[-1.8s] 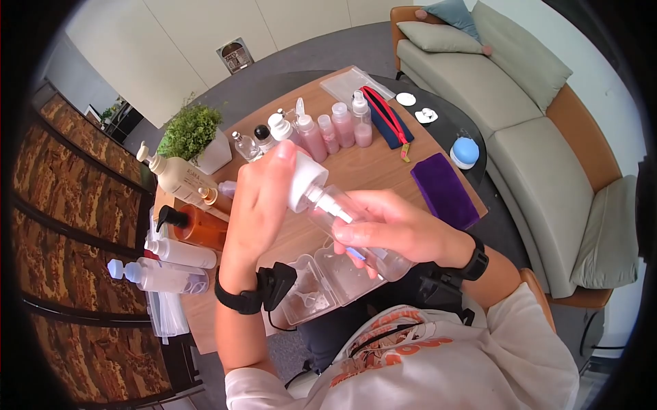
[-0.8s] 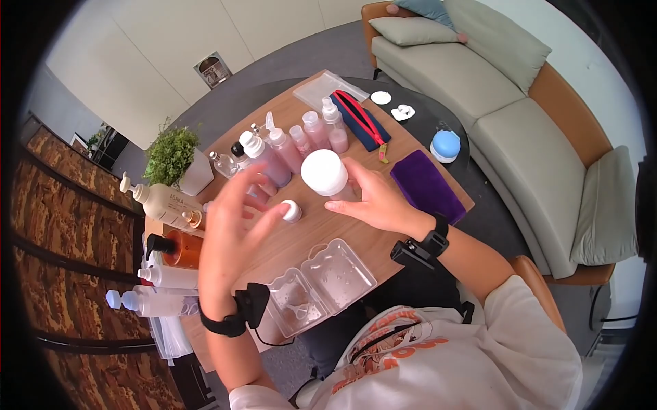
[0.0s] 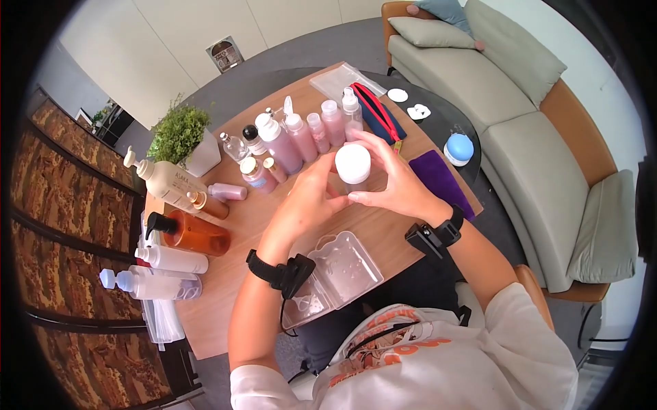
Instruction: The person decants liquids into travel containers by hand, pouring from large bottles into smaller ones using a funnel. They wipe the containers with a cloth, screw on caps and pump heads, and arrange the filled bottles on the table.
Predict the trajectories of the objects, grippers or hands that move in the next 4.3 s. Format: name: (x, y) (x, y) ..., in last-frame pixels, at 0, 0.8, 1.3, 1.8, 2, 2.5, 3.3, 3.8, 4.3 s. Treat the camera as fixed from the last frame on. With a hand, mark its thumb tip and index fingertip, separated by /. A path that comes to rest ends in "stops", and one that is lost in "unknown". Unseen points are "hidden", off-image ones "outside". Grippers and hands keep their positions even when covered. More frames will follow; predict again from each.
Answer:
clear empty travel bottle: (354, 187) (348, 190) (349, 189) (350, 182) (350, 181) (348, 183) (345, 186) (179, 144) (196, 133)
white pump cap with tube: (353, 163) (349, 165) (348, 164) (411, 92) (422, 98) (450, 79) (446, 127) (443, 131) (443, 131)
left hand: (348, 200)/(343, 156) (359, 191)/(346, 164) (360, 194)/(349, 166) (360, 195)/(345, 176) (360, 195)/(346, 174) (359, 194)/(346, 173) (353, 196)/(341, 174) (192, 141)/(166, 117) (196, 131)/(177, 112)
right hand: (353, 196)/(353, 137) (354, 190)/(345, 135) (358, 182)/(336, 139) (420, 87)/(403, 72) (439, 81)/(409, 80) (454, 73)/(449, 71) (446, 123)/(445, 121) (451, 120)/(447, 121) (460, 119)/(455, 116)

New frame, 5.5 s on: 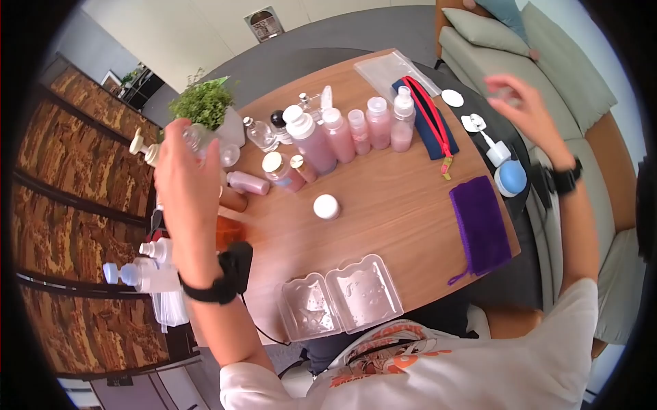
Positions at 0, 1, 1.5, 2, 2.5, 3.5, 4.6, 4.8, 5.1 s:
clear empty travel bottle: (210, 145) (241, 153) (234, 147) stops
small pink bottle with pale cap: (248, 183) (248, 183) (248, 183) (241, 183) (262, 203) (258, 185) (263, 188) stops
left hand: (209, 144)/(188, 123) (239, 144)/(225, 126) (233, 165)/(230, 162) (267, 190)/(256, 190) (270, 198)/(251, 217) (265, 188)/(252, 187) (209, 304)/(221, 305) (198, 307)/(217, 306) (194, 305)/(215, 306)
right hand: (492, 104)/(487, 84) (556, 259)/(557, 248) (554, 260)/(555, 248) (551, 264)/(552, 251) (548, 263)/(548, 250) (541, 265)/(540, 251) (540, 311)/(532, 272) (282, 299)/(255, 258) (196, 208)/(184, 200)

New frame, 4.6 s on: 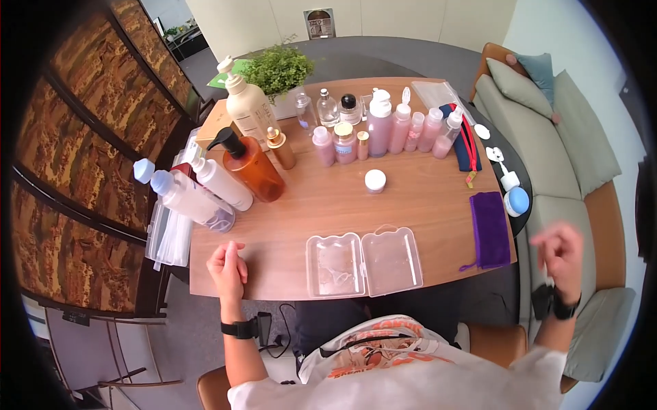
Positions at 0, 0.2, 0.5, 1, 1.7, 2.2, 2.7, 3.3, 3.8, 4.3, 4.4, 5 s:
gold dropper bottle: (280, 150) (280, 150) (280, 150) (276, 154) (267, 166) (227, 185) stops
large amber bottle with black pump: (255, 169) (255, 169) (255, 169) (255, 169) (255, 169) (255, 169) (255, 169) (255, 169) (255, 170) (252, 230) (247, 234) (241, 231)
small clear plastic cup: hidden hidden hidden hidden hidden hidden hidden hidden hidden (213, 176) (213, 176) (240, 164)
left hand: (232, 243)/(242, 248) (220, 242)/(239, 248) stops
right hand: (546, 261)/(537, 241) (404, 190)/(394, 153) (267, 141)/(254, 131) (282, 140)/(277, 133) (302, 146)/(290, 137) (325, 143)/(288, 128) (312, 146)/(286, 127) (251, 166)/(234, 123) (252, 177)/(235, 138) (241, 264)/(218, 195) (242, 271)/(207, 205) (253, 172)/(241, 163)

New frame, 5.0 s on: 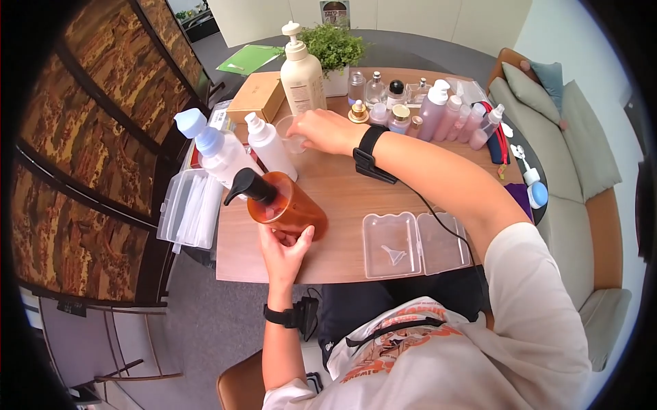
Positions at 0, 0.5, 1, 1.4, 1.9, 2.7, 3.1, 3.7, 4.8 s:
large amber bottle with black pump: (287, 207) (292, 207) (292, 205) (294, 201) (300, 196) (325, 152) (326, 146) stops
small clear plastic cup: (292, 134) (315, 137) (328, 133) (335, 128) stops
left hand: (310, 227)/(280, 210) (310, 228)/(283, 210) (313, 227)/(280, 205) (316, 226)/(284, 207) (315, 219)/(283, 202) (339, 178)/(310, 157) (328, 196)/(303, 172) (317, 200)/(301, 188) (488, 266)/(478, 258)
right hand: (304, 144)/(291, 134) (327, 138)/(327, 137) (343, 136)/(326, 128) (342, 134)/(322, 120) (488, 257)/(488, 239) (525, 315)/(533, 302) (525, 317)/(536, 300) (528, 321)/(524, 309) (540, 285)/(541, 267)

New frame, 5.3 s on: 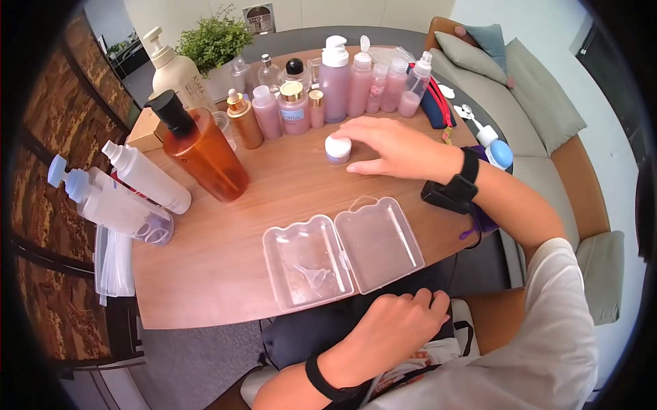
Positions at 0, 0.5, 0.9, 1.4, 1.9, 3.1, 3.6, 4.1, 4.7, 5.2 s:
small jar with white lid: (338, 149) (400, 129) (405, 120) (408, 118) (399, 115) stops
left hand: (442, 318)/(428, 309) (401, 317)/(385, 307) (401, 319)/(387, 308) (398, 313)/(382, 304) (396, 311)/(382, 303) (232, 177)/(195, 169) (128, 175)/(91, 168) (224, 169)/(190, 153) (212, 173)/(188, 160) (140, 163)/(104, 170)
right hand: (353, 164)/(335, 134) (400, 139)/(397, 120) (411, 129)/(408, 114) (417, 130)/(411, 114) (407, 132)/(399, 112) (446, 320)/(437, 310) (449, 311)/(438, 303) (459, 301)/(448, 292) stops

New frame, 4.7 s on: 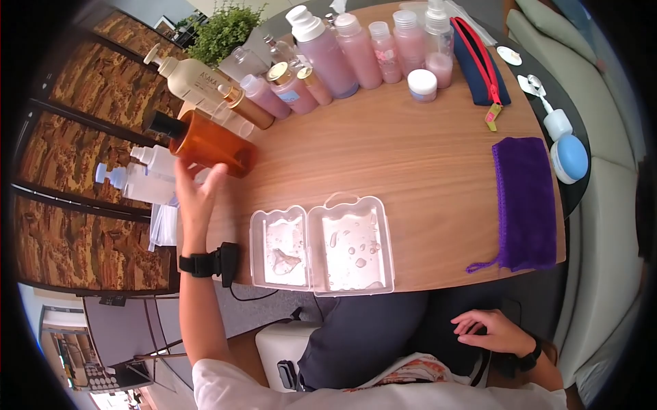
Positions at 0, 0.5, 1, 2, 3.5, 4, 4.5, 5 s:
white spray bottle: (160, 162) (160, 162) (160, 162) (183, 158) stops
left hand: (212, 161)/(195, 151) (151, 164)/(132, 168) (164, 155)/(139, 160) (176, 143)/(171, 156) (172, 175)/(171, 169) (182, 146)/(186, 141) (184, 153)/(184, 142) (144, 191)/(147, 182)
right hand: (461, 340)/(455, 323) (461, 334)/(455, 320) (456, 335)/(451, 322) (456, 338)/(451, 322) (502, 256)/(493, 256) (505, 253)/(496, 257) (473, 254)/(462, 252) (439, 238)/(436, 229)

